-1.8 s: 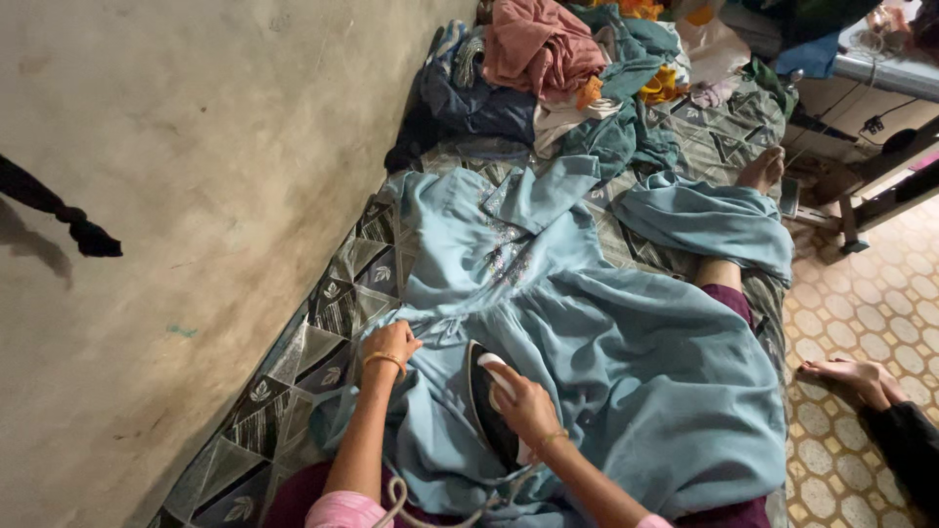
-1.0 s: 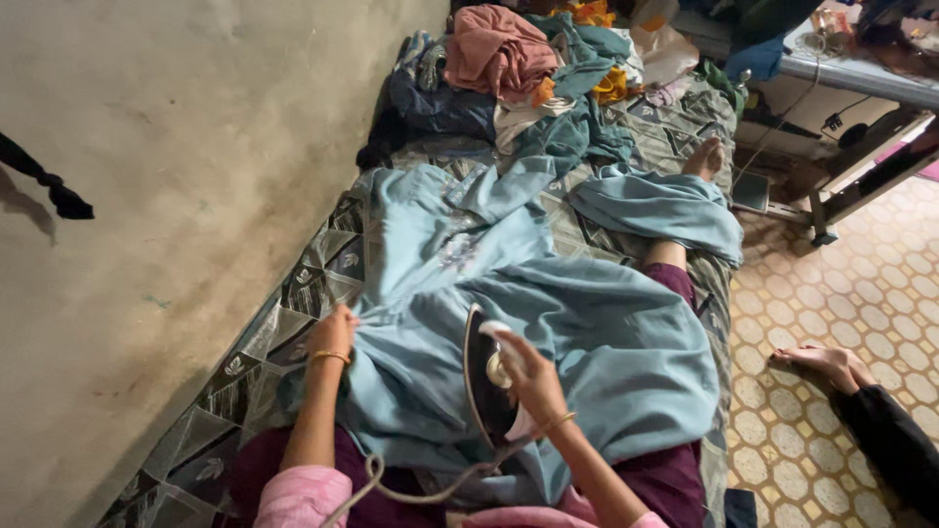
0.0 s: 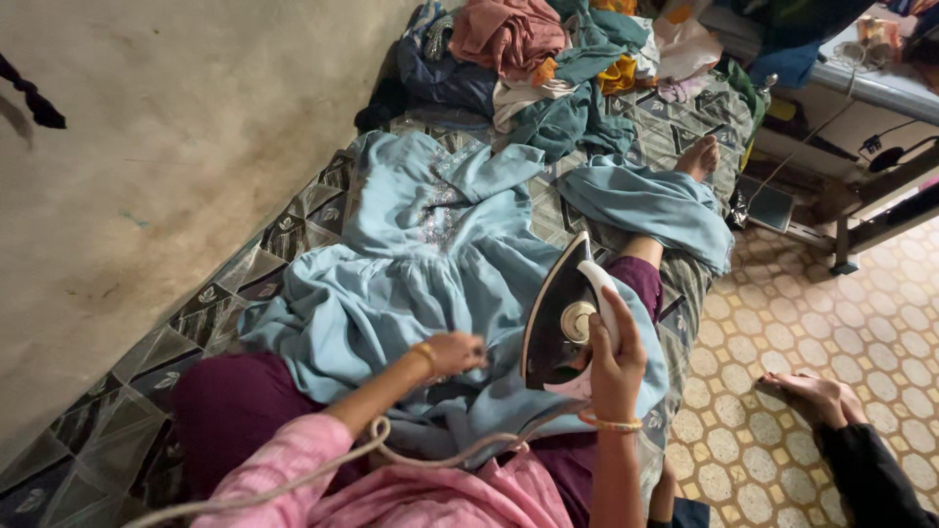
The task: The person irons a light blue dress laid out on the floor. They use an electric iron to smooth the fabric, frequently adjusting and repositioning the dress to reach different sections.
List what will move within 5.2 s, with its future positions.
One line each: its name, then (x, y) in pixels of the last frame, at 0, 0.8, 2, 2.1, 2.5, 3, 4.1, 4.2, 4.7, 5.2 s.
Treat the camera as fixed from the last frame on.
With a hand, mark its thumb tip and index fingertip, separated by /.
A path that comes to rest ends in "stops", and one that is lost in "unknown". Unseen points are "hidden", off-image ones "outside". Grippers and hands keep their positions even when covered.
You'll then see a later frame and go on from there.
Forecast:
black and white electric iron: (568, 318) (612, 299) (471, 243) (464, 246) (413, 280) (432, 281) (409, 304) (412, 304) (407, 295) (397, 295)
light blue embroidered dress: (440, 293) (438, 291) (418, 306) (416, 306) (428, 308) (428, 308) (436, 306) (434, 304) (444, 284) (448, 293)
left hand: (483, 367)/(478, 357) (515, 354)/(517, 349) (461, 384)/(454, 376) (455, 385)/(455, 375) (408, 359)/(403, 346) (362, 354)/(366, 351) (401, 374)/(405, 374) (395, 353)/(392, 354) (328, 283)/(336, 269) (332, 276)/(328, 266)
right hand: (596, 323)/(607, 295) (633, 306)/(649, 279) (464, 253)/(478, 202) (454, 258)/(464, 209) (410, 278)/(403, 251) (434, 275)/(428, 248) (404, 303)/(415, 288) (406, 305)/(420, 290) (398, 294)/(416, 285) (381, 290)/(397, 278)

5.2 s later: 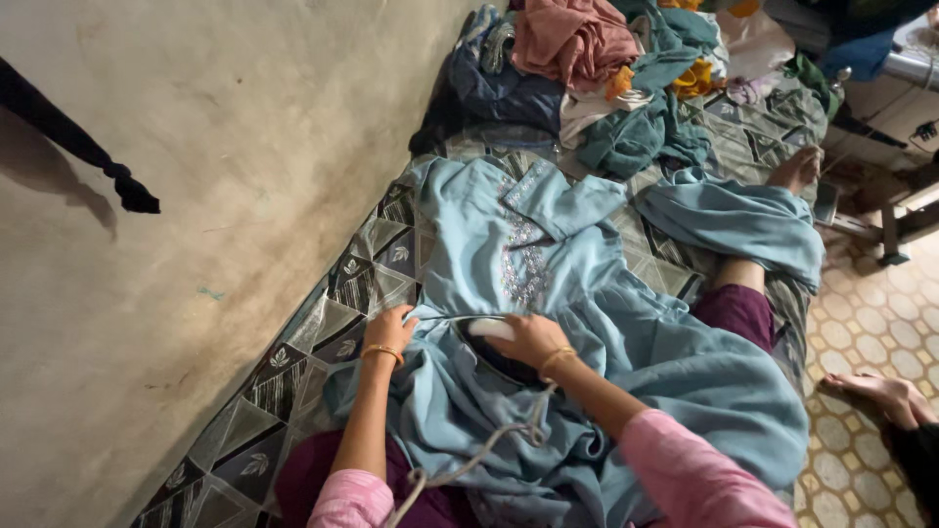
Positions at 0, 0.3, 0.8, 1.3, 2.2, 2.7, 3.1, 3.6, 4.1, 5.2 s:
black and white electric iron: (508, 346) (549, 371) (563, 385) (542, 313) (537, 365) (364, 358) (278, 345) (260, 343) (257, 351) (281, 343)
light blue embroidered dress: (546, 330) (546, 334) (543, 333) (541, 339) (557, 345) (557, 345) (557, 345) (557, 345) (558, 362) (577, 396)
left hand: (417, 319)/(409, 307) (417, 315)/(411, 309) (414, 314)/(407, 306) (414, 314)/(407, 307) (464, 349)/(461, 348) (388, 361)/(372, 340) (316, 352)/(293, 337) (297, 347)/(274, 336) (299, 350)/(270, 341) (545, 503)/(532, 483)
right hand: (492, 343)/(503, 325) (539, 366)/(554, 353) (552, 380)/(567, 367) (535, 321)/(541, 302) (532, 360)/(548, 343) (423, 411)/(414, 369) (543, 385)/(550, 360) (522, 339)/(519, 306) (527, 371)/(522, 364) (595, 334)/(591, 318)

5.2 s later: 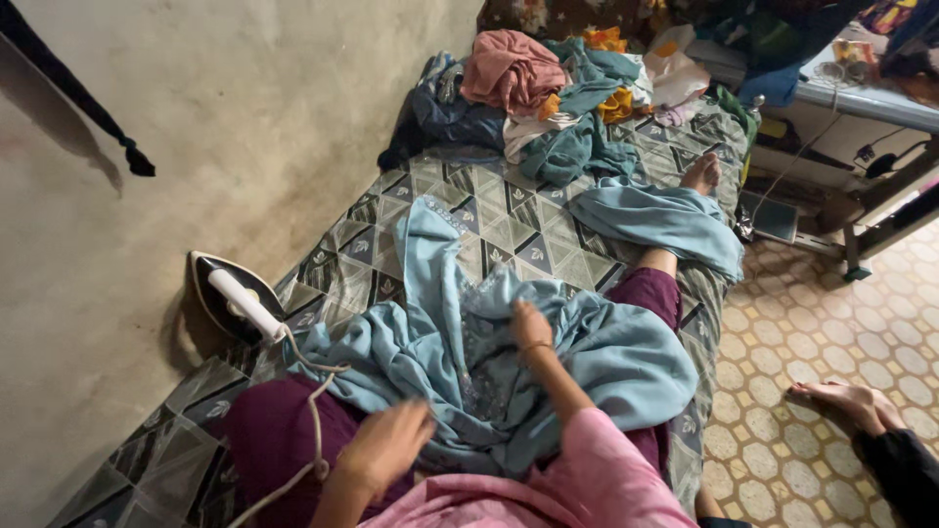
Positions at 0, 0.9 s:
left hand: (433, 426)/(427, 413) (424, 275)/(431, 273)

